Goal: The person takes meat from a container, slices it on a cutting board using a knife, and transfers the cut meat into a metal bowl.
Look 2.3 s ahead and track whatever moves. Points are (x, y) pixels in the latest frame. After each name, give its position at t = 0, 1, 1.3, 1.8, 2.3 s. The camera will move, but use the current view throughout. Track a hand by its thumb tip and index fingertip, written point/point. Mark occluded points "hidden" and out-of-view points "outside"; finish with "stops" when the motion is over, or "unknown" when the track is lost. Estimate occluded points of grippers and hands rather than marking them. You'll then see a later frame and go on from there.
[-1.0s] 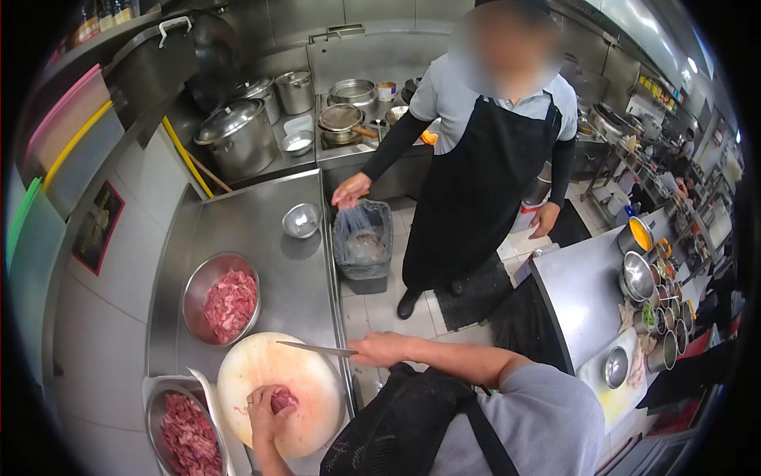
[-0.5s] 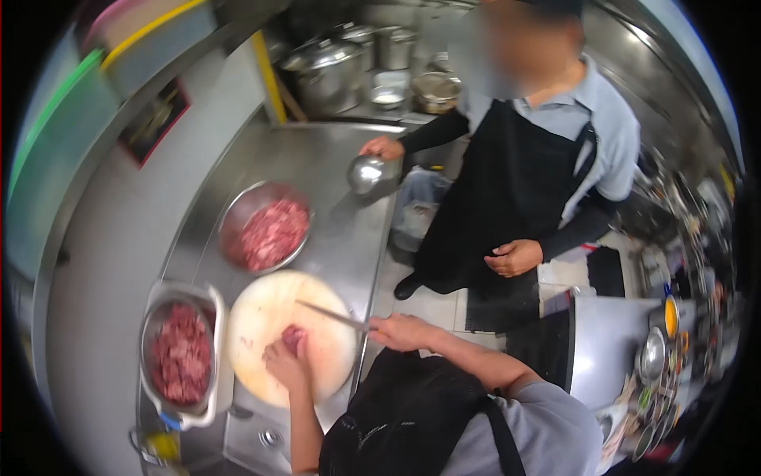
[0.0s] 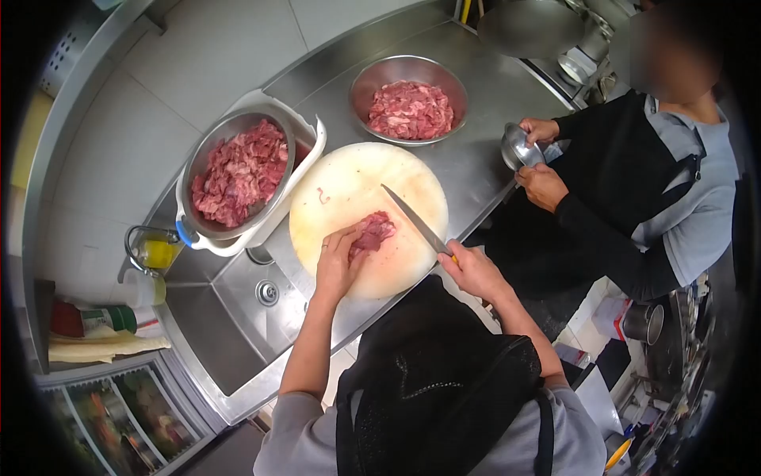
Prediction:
piece of raw red meat: (373, 232) (378, 219) (370, 226) (380, 224) (385, 218)
left hand: (365, 254)/(358, 234) (391, 230)/(366, 212) (356, 246)/(344, 230) (382, 251)/(380, 242) (384, 237)/(376, 222)

